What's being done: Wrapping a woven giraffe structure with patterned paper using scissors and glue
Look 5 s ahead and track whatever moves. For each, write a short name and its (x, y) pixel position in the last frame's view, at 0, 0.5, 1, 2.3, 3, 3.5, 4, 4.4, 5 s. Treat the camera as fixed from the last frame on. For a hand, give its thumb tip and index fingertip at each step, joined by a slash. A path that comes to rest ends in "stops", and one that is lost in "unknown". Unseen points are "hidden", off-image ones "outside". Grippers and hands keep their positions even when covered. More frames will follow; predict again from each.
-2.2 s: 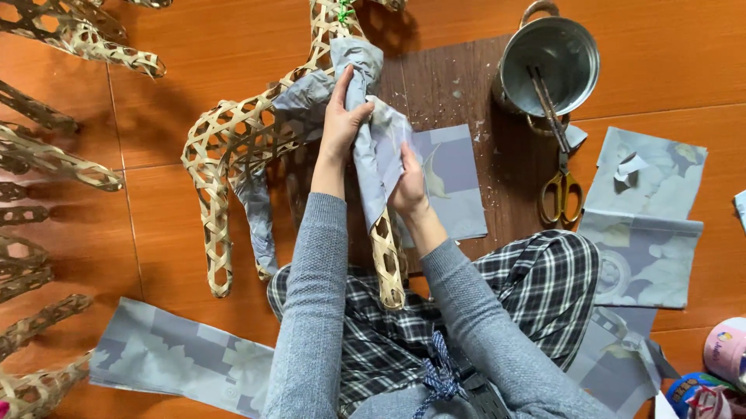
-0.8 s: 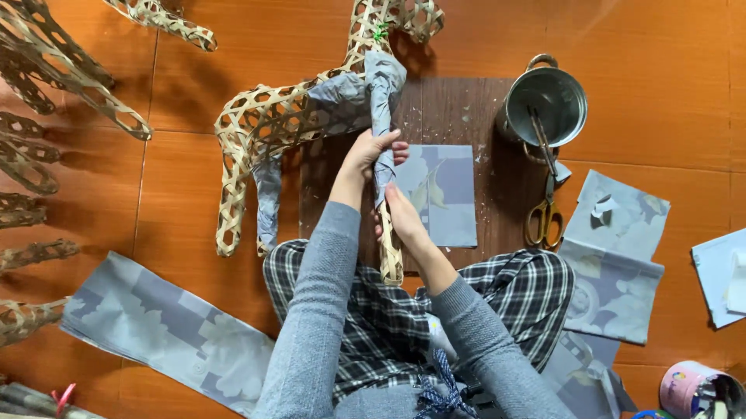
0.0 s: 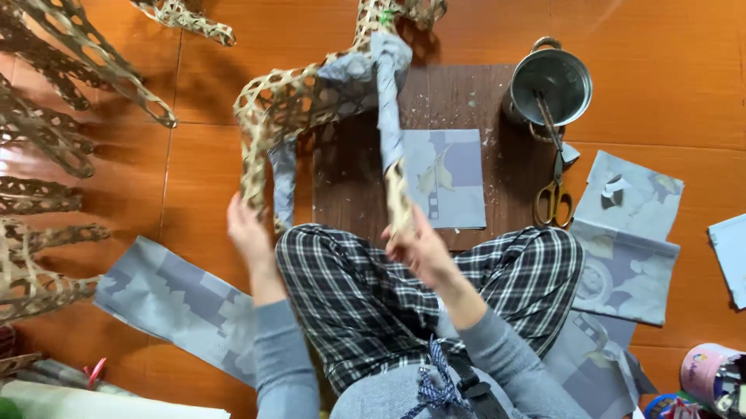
woven bamboo giraffe frame: (324, 91) (394, 36) (360, 83) stops
grey patterned paper sheet: (389, 122) (496, 45) (488, 40) stops
pair of glue applicator sticks: (548, 121) (550, 113) (551, 105) (399, 198) (438, 242) (392, 182) (473, 198) (468, 187) (446, 225)
left hand: (245, 204)/(233, 194) (368, 165)/(359, 154) (402, 211)/(381, 199) (406, 211)/(402, 209) (405, 210)/(401, 210) (403, 211)/(401, 210) (403, 209)/(400, 208) (403, 209)/(400, 207) (397, 208)/(392, 207)
right hand: (395, 232)/(408, 197) (567, 119)/(556, 109) (566, 121)/(566, 112) (416, 241)/(412, 216) (455, 285)/(455, 262) (414, 206)/(404, 184) (485, 238)/(490, 215) (479, 229)/(484, 208) (456, 267)/(463, 252)

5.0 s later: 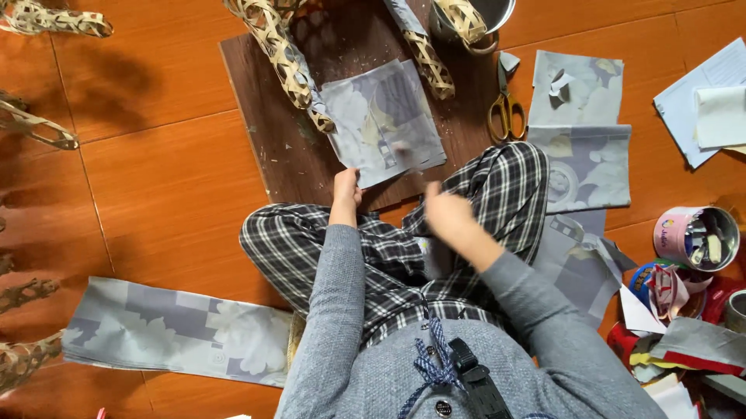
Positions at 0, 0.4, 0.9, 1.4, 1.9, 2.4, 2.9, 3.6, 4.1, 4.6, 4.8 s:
woven bamboo giraffe frame: (270, 29) (270, 29) (270, 29) outside (315, 33) (305, 30) (313, 22) (319, 27) (323, 31) (318, 39) (324, 47)
grey patterned paper sheet: outside outside outside outside outside (424, 15) stops
grey patterned paper sheet: (382, 123) (384, 126) (383, 115) (379, 127) (412, 197) (335, 159) (345, 154) (336, 162) (333, 159) (318, 133) (323, 136)
pair of glue applicator sticks: (414, 165) (444, 108) hidden hidden hidden (478, 22) stops
left hand: (362, 166)/(358, 167) (367, 164)/(366, 163) (372, 149)/(374, 155) (280, 70)/(301, 79) (360, 150)/(371, 151) (282, 138)/(267, 117) (302, 96)/(296, 80) (291, 117)/(272, 111) (282, 122)/(255, 116) (339, 132)/(298, 131) (348, 138)/(292, 132)
right hand: (436, 206)/(439, 189) (471, 164)/(475, 160) (435, 112)/(433, 92) (429, 142)/(423, 144) (427, 166)/(429, 179) (313, 87)/(290, 53) (315, 79)/(296, 45) (306, 117)/(306, 88) (302, 112)/(316, 100) (335, 153)/(325, 142) (345, 185)/(342, 167)

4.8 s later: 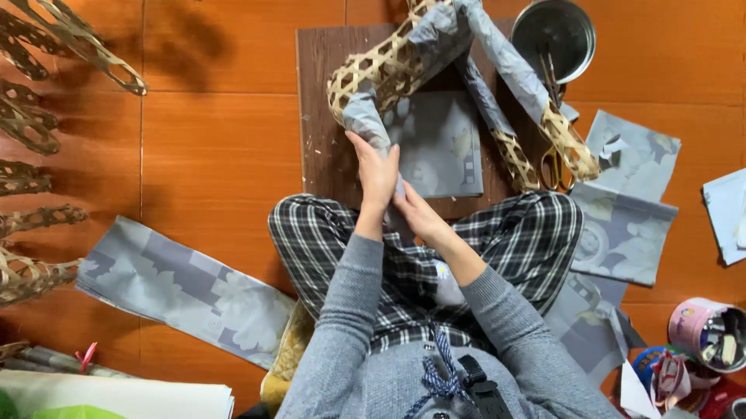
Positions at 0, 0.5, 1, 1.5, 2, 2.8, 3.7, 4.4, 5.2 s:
woven bamboo giraffe frame: (404, 61) (410, 53) (397, 49) (396, 48) (390, 54) (392, 56) (390, 55) (386, 54) (391, 47)
grey patterned paper sheet: (375, 142) (388, 163) (386, 156) (388, 158) (385, 156) (388, 157) (389, 158) (369, 132) (371, 129)
left hand: (396, 149)/(345, 130) (400, 148)/(384, 143) (399, 145)/(382, 138) (401, 142)/(382, 137) (394, 138)/(373, 137) (367, 139)/(377, 138) (370, 132)/(368, 140) (366, 136)/(379, 139) (360, 137)/(403, 136)
right hand: (386, 195)/(386, 176) (382, 213)/(407, 159) (392, 152)/(398, 143) (393, 152)/(400, 145) (402, 136)/(403, 136) (401, 137)/(417, 119) (407, 138)/(405, 138) (374, 160)/(379, 141) (359, 197)/(379, 152)

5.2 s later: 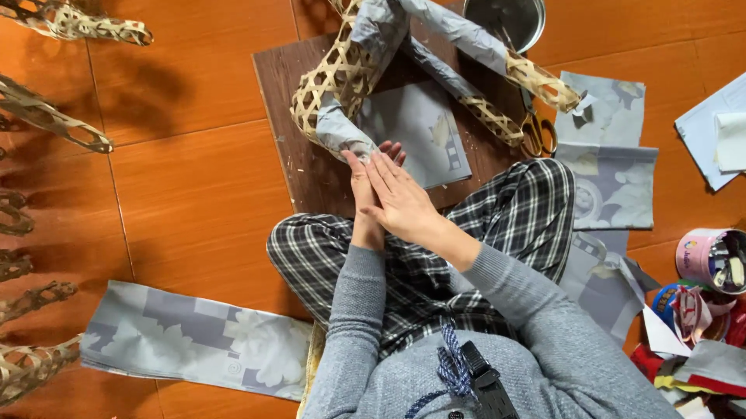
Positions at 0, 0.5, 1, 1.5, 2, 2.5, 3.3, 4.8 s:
woven bamboo giraffe frame: (357, 58) (349, 52) (267, 1) stops
grey patterned paper sheet: (462, 33) (453, 30) outside outside outside outside hidden hidden
grey patterned paper sheet: (352, 142) (362, 158) (256, 33) stops
long grey patterned paper strip: (198, 340) (198, 340) (198, 340) (198, 340) (191, 346) (195, 342) (385, 136) (398, 131)
pair of glue applicator sticks: (506, 37) (506, 37) (506, 37) (506, 37) (506, 37) (506, 37) (506, 37) (510, 67)
left hand: (344, 152)/(385, 142) (403, 206)/(401, 194) (267, 197)/(262, 188) (286, 334)/(266, 348) (267, 346)/(266, 350) (277, 329)/(270, 333) (394, 152)/(392, 140) (315, 176)/(305, 161)
right hand: (357, 212)/(368, 163) (580, 99)/(588, 84) outside (455, 138)/(457, 156) (450, 154)/(447, 161) (444, 164)/(442, 165) (460, 142)/(451, 121) (518, 106)/(507, 102)

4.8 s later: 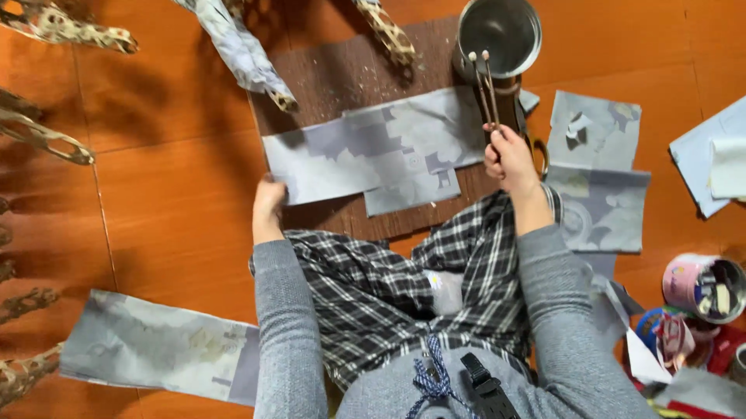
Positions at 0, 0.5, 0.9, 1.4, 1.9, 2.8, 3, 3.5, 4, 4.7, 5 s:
pair of glue applicator sticks: (486, 93) (470, 177) (424, 143) (343, 158) (388, 200) (510, 65) (481, 75) (390, 178) (293, 178) (359, 198) (309, 165)
left hand: (292, 190)/(284, 174) (300, 194)/(289, 181) (295, 194)/(287, 183) (291, 196)/(283, 185) (291, 193)/(287, 184) (303, 195)/(296, 185) (306, 194)/(300, 181) (302, 184)/(298, 176) stops
right hand: (494, 133)/(484, 127) (467, 205)/(464, 204) (429, 177)/(425, 170) (371, 202)/(359, 182) (432, 236)/(409, 214) (523, 85)/(524, 90) (490, 93)/(494, 94) (419, 204)/(412, 186) (339, 209)/(318, 190) (403, 235)/(388, 211) (339, 183)/(337, 182)

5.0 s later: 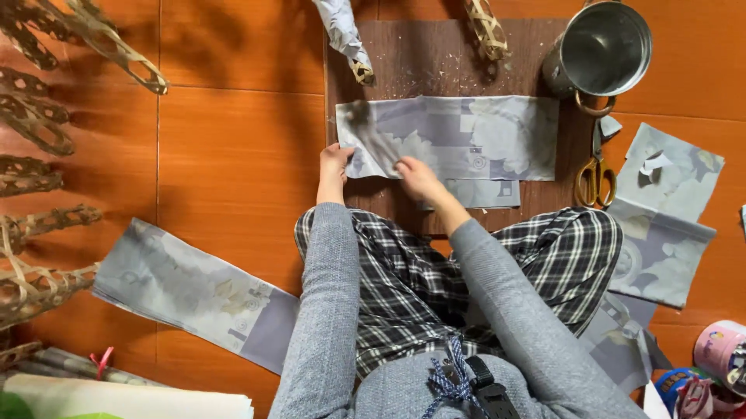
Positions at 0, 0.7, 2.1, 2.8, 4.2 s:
woven bamboo giraffe frame: (340, 23) (340, 23) (340, 23) outside (476, 162)
grey patterned paper sheet: (338, 23) (338, 23) (338, 23) outside hidden
long grey patterned paper strip: (446, 137) (445, 139) (446, 142) (406, 153) (406, 153)
pair of glue applicator sticks: (375, 140) (514, 200) (625, 79) (566, 76) hidden
left hand: (358, 152)/(352, 147) (346, 149)/(341, 144) (343, 145)/(334, 127) (335, 105)/(337, 102) (423, 220)/(415, 199)
right hand: (397, 165)/(394, 164) (537, 228)/(534, 226) (641, 92)/(644, 96) outside (488, 239)/(489, 208)

